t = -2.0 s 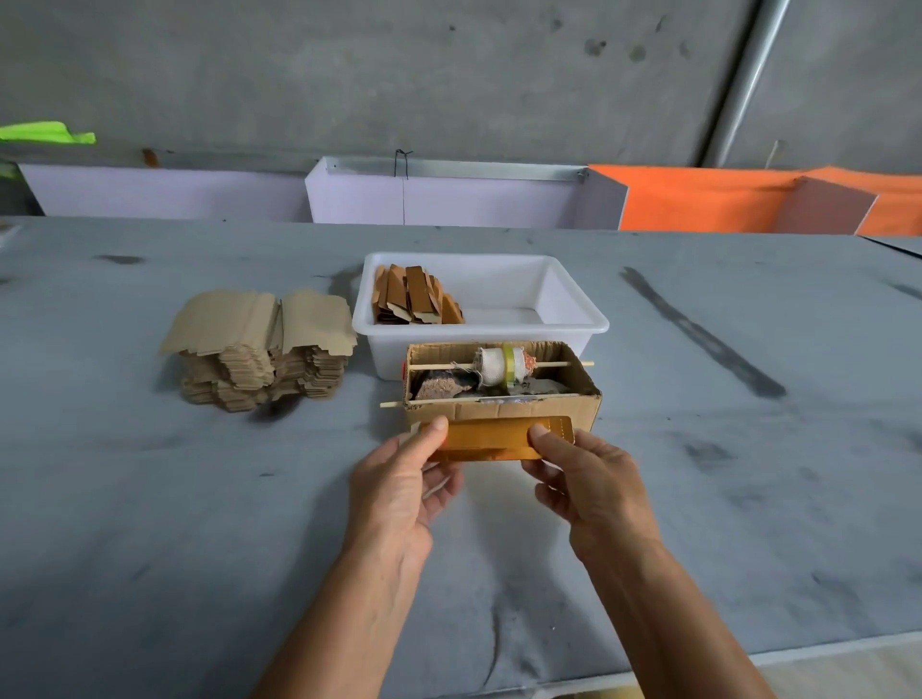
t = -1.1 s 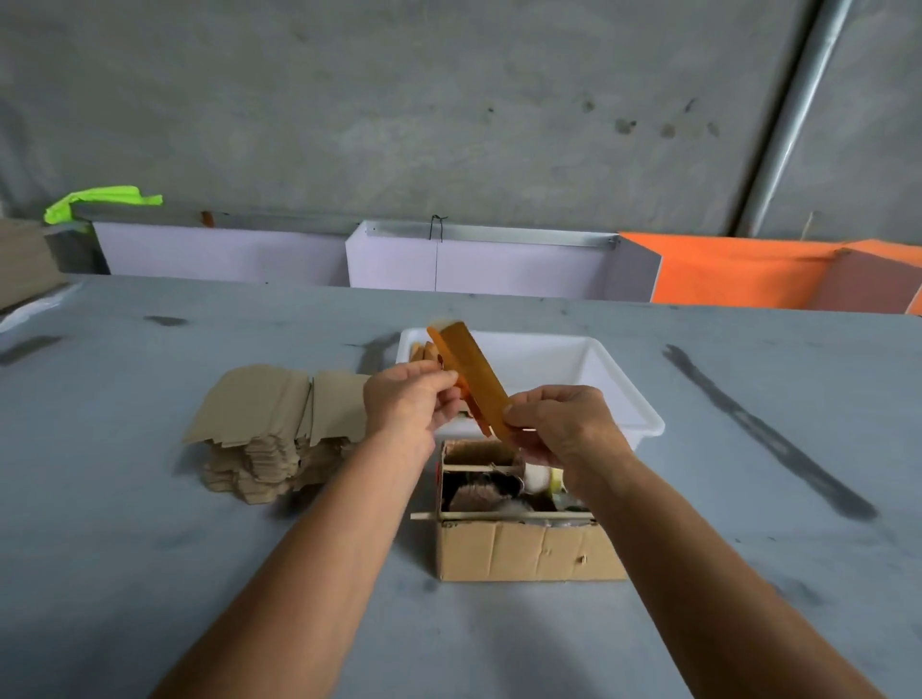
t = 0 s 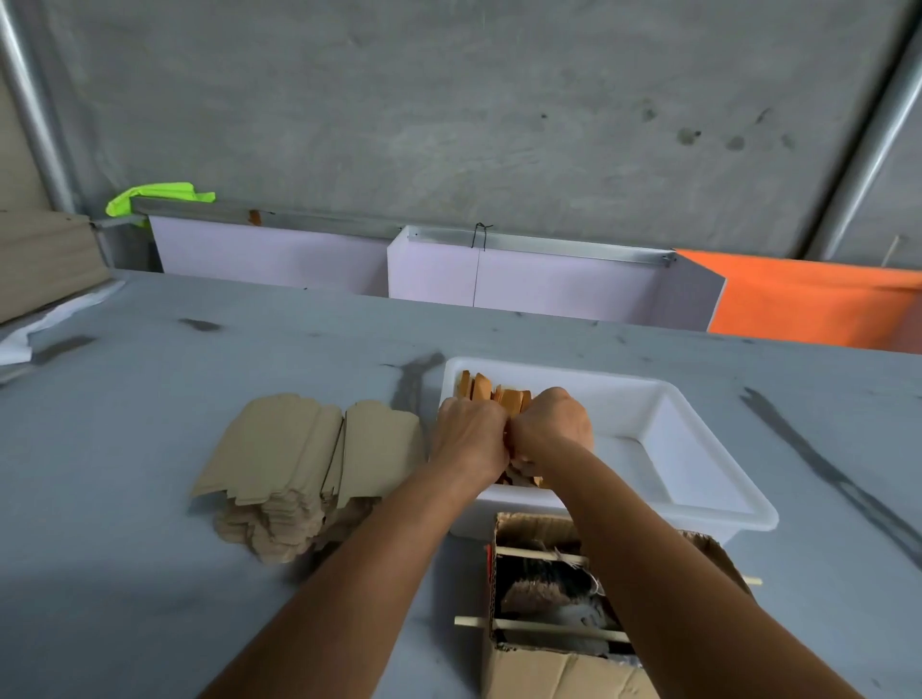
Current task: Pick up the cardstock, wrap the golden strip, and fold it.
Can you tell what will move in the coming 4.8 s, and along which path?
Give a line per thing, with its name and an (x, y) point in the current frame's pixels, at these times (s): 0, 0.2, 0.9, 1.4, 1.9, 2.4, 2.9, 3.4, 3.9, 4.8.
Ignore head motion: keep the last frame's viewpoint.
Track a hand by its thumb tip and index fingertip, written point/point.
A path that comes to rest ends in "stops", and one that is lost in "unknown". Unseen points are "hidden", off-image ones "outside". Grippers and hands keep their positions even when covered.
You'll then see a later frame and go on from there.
gold foil cardstock with brown back: hidden hidden hidden (378, 442) (384, 426) (475, 511) outside outside outside outside
left hand: (495, 423)/(505, 438) (476, 420)/(499, 414) (404, 462)/(429, 456) (279, 496)/(300, 433) (269, 490)/(283, 436) (395, 449)/(390, 449) (529, 631)/(533, 625) outside outside outside
right hand: (525, 420)/(521, 423) (527, 414)/(514, 421) (459, 446)/(446, 440) (371, 495)/(370, 478) (404, 441)/(395, 450) (537, 502)/(536, 524) (687, 677)/(692, 697) outside outside outside

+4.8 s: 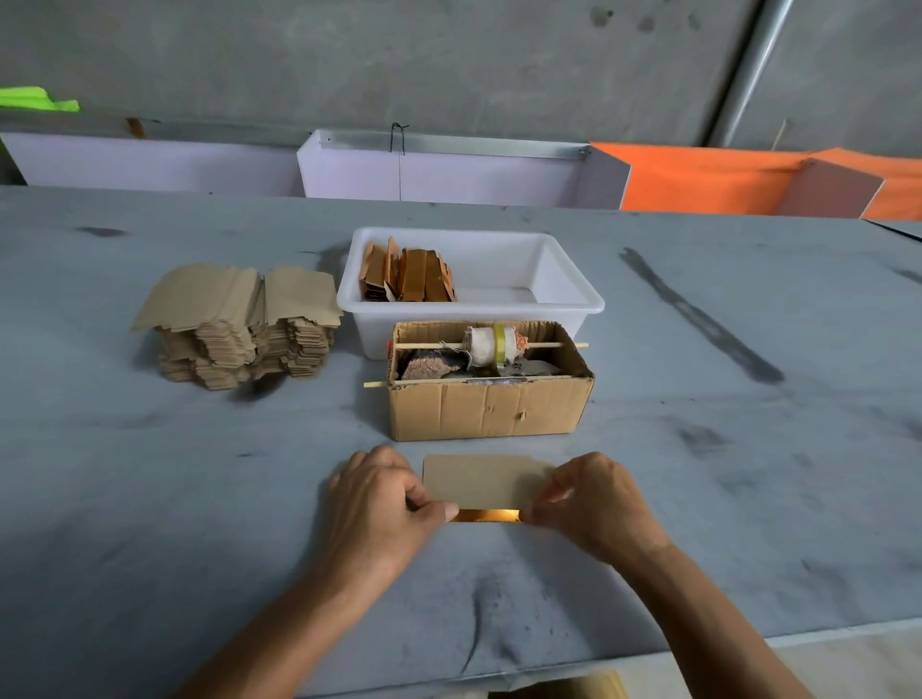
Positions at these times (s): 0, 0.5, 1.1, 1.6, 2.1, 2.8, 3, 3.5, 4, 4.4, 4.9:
gold foil cardstock with brown back: (487, 487) (487, 489) (488, 489) (487, 489) (481, 483) (475, 504) (478, 504) (476, 507) (467, 508) (467, 515) (466, 519)
left hand: (460, 501)/(428, 515) (456, 496)/(416, 505) (451, 542)/(450, 568) (438, 540)/(464, 541) (439, 464)/(431, 458) (455, 467)/(441, 450) (456, 469)/(442, 477) (451, 474)/(440, 472) (450, 476)/(454, 472) (454, 474)/(456, 474) (433, 469)/(444, 475)
right hand: (520, 501)/(530, 499) (523, 512)/(536, 504) (548, 540)/(522, 551) (546, 539)/(525, 549) (537, 468)/(524, 457) (510, 489)/(508, 456) (509, 492)/(514, 456) (509, 492)/(509, 442) (507, 461)/(493, 456) (503, 462)/(488, 468) (510, 492)/(505, 501)

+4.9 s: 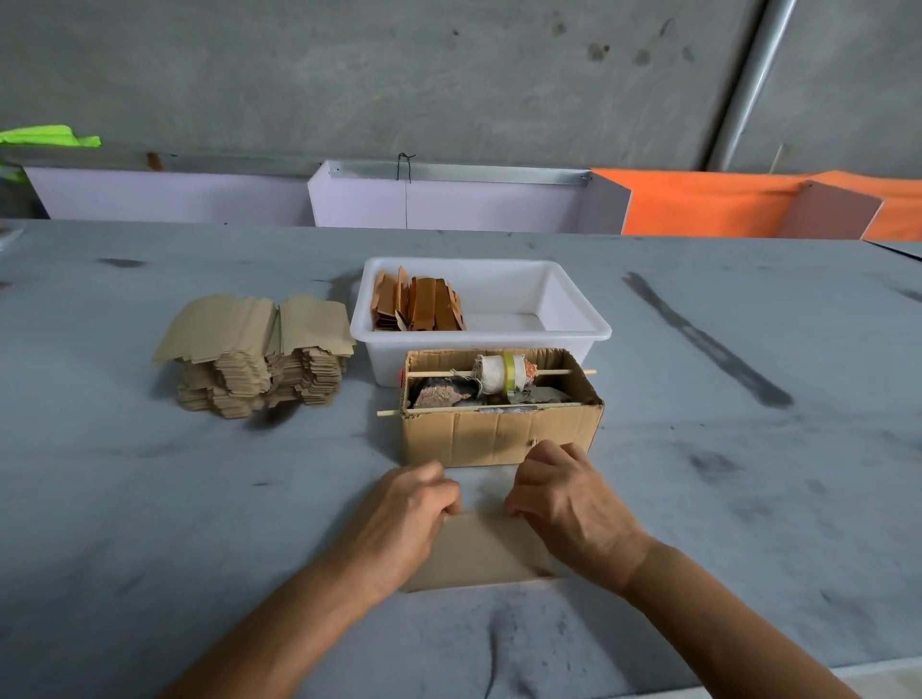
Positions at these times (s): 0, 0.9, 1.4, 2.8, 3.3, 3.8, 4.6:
gold foil cardstock with brown back: (480, 549) (488, 550) (484, 550) (482, 553) (501, 475) (531, 479) (509, 454)
left hand: (446, 498)/(457, 504) (476, 508)/(487, 490) (418, 518)/(467, 492) (446, 496)/(451, 504) (436, 464)/(442, 473) (469, 496)/(490, 452) (472, 452)/(471, 453)
right hand: (522, 521)/(518, 530) (521, 528)/(492, 531) (568, 555)/(529, 545) (554, 528)/(528, 508) (542, 504)/(545, 469) (544, 495)/(566, 514) (567, 459)/(558, 449)

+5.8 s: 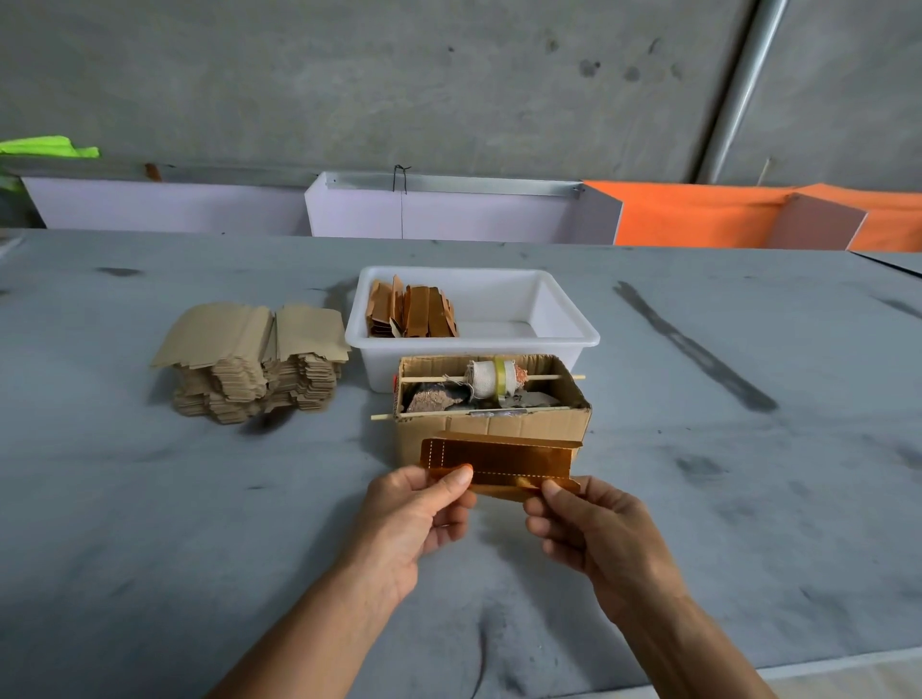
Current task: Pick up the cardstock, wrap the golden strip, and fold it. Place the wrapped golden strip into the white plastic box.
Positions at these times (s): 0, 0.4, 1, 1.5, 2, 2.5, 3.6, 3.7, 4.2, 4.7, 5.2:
gold foil cardstock with brown back: (498, 466) (494, 463) (491, 478) (484, 484) (492, 489) (489, 497) (505, 488) (503, 485) (509, 480) (508, 479) (481, 474)
left hand: (474, 473)/(466, 480) (467, 473)/(464, 474) (463, 493)/(444, 469) (484, 500)/(451, 464) (480, 502)/(473, 485) (481, 510)/(474, 478) (478, 502)/(487, 472) (479, 498)/(489, 470) (507, 508)/(494, 474) (488, 487)/(458, 456) (478, 481)/(472, 487)
right hand: (539, 486)/(531, 491) (526, 492)/(529, 493) (529, 501)/(562, 463) (505, 508)/(545, 454) (516, 519)/(527, 489) (521, 528)/(535, 480) (515, 512)/(518, 491) (514, 508)/(514, 486) (516, 493)/(522, 489) (514, 492)/(518, 487) (501, 492)/(512, 496)

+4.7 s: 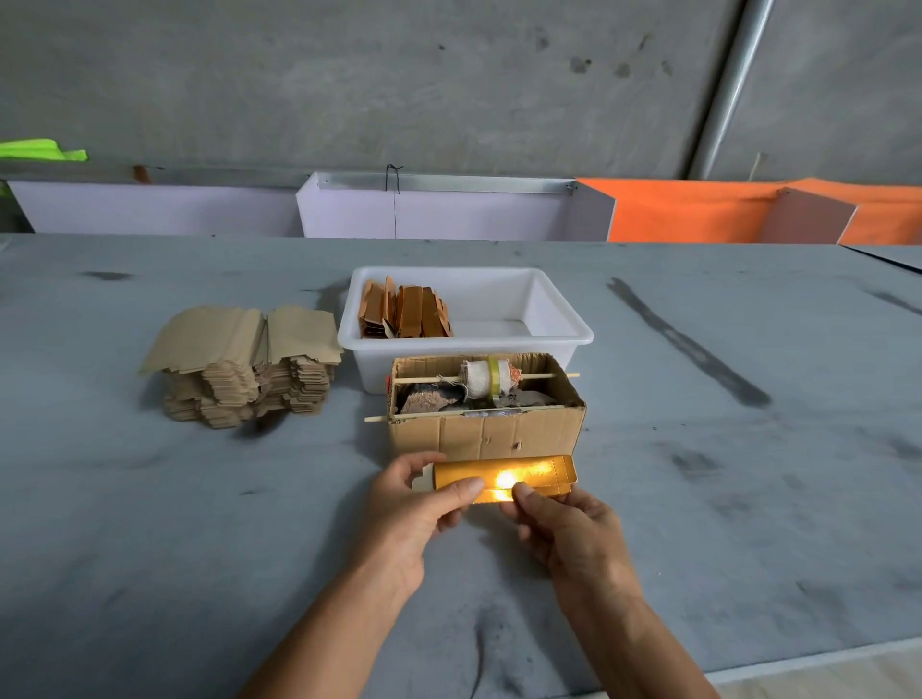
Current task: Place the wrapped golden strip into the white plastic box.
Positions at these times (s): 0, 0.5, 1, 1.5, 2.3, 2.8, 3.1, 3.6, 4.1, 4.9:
gold foil cardstock with brown back: (503, 478) (476, 474) (475, 471) (467, 456) (467, 455) (470, 457) (470, 456) (469, 458) (471, 459) (466, 446)
left hand: (483, 487)/(452, 457) (473, 481)/(467, 488) (482, 487)/(475, 490) (468, 466)/(462, 463) (468, 461)/(463, 459) (470, 461)/(465, 459) (469, 461)/(465, 459) (470, 462)/(466, 459) (471, 465)/(467, 462) (467, 454)/(463, 454)
right hand: (509, 491)/(513, 487) (496, 492)/(507, 496) (504, 487)/(505, 491) (559, 444)/(552, 448) (497, 400)/(518, 378) (494, 403)/(516, 379) (492, 404)/(516, 380) (493, 400)/(512, 376) (505, 399)/(513, 385) (510, 395)/(513, 376)

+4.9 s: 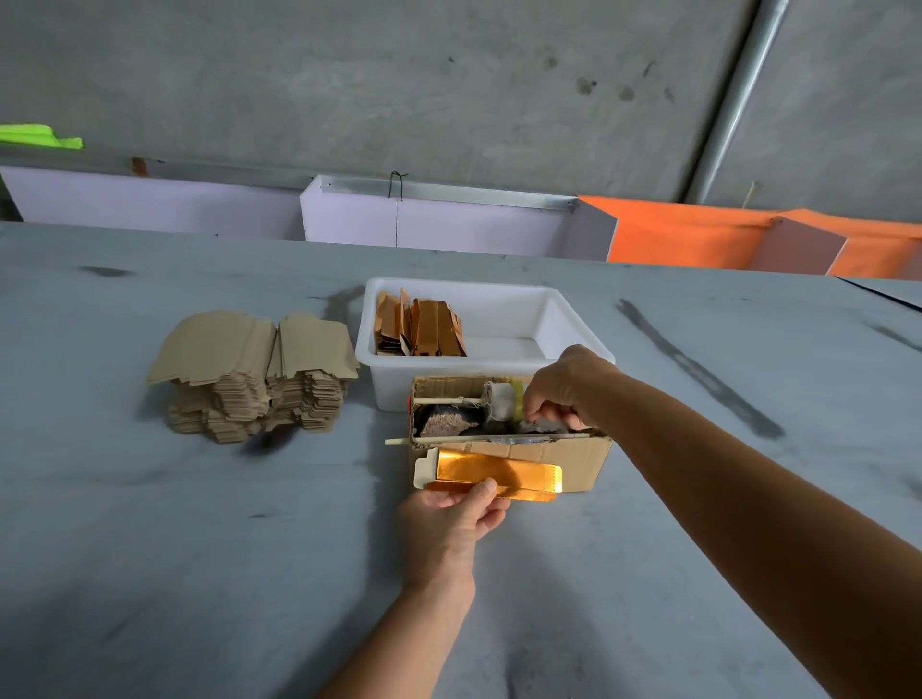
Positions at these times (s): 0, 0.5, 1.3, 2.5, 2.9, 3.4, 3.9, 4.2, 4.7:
right hand: (535, 421)/(541, 403) (539, 426)/(544, 412) (526, 456)/(546, 449) (524, 465)/(549, 455) (534, 462)/(549, 456) (522, 469)/(548, 466) (499, 502)/(513, 496) (501, 500)/(507, 489) (492, 505)/(502, 491)

